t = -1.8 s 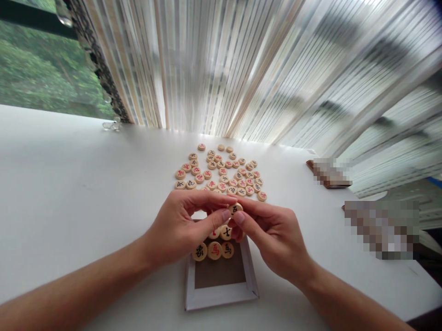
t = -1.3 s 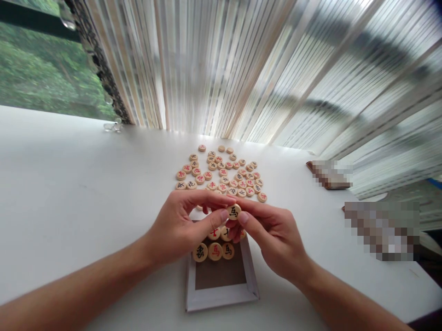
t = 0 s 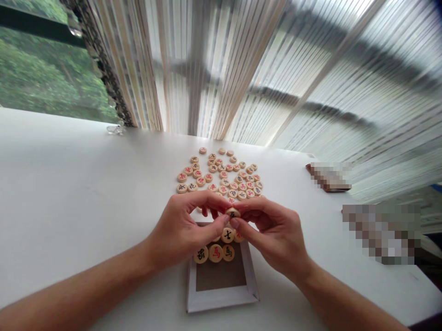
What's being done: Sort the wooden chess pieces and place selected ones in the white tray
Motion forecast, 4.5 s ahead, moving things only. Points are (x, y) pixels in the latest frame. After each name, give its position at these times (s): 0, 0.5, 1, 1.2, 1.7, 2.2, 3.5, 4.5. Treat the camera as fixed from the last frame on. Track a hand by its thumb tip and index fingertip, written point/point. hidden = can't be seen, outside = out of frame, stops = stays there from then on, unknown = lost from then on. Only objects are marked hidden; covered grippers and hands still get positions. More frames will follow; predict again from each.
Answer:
left hand: (228, 217)/(233, 209) (227, 214)/(232, 203) (232, 218)/(238, 208) (236, 226)/(242, 205) (235, 229)/(247, 222) (236, 225)/(243, 210) (237, 230)/(241, 216) (234, 224)/(240, 210)
right hand: (231, 222)/(232, 210) (234, 222)/(234, 203) (236, 214)/(230, 214) (234, 211)/(232, 229) (229, 226)/(235, 229) (236, 223)/(229, 220) (236, 227)/(228, 221) (237, 220)/(233, 214)

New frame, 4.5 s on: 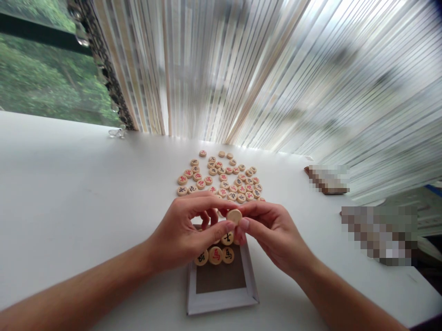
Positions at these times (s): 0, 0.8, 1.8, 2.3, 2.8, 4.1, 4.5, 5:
round wooden chess piece with black horse character: (234, 218) (234, 223) (234, 260) (231, 258) stops
left hand: (234, 226)/(239, 212) (230, 222)/(236, 222) (206, 199)/(215, 199) (206, 198)/(214, 200) (206, 199)/(214, 199) (207, 199)/(215, 199) (206, 197)/(214, 196) (204, 193)/(209, 193)
right hand: (236, 222)/(232, 216) (232, 236)/(228, 215) (238, 271)/(232, 261) (236, 264)/(230, 261) (234, 261)/(229, 258) (239, 263)/(234, 265) (257, 223)/(255, 236) (261, 208)/(257, 222)

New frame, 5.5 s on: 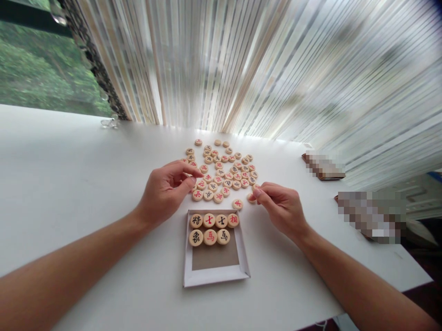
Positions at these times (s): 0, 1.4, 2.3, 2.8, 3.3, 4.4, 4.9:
left hand: (197, 179)/(202, 179) (196, 176)/(201, 177) (195, 176)/(193, 189) (185, 167)/(182, 181) (157, 145)/(161, 155) (165, 148)/(169, 160) (168, 150)/(171, 163)
right hand: (254, 189)/(250, 203) (251, 191)/(249, 205) (250, 192)/(249, 207) (259, 178)/(255, 193) (268, 130)/(263, 138) (248, 163)/(249, 161) (236, 158)/(237, 161)

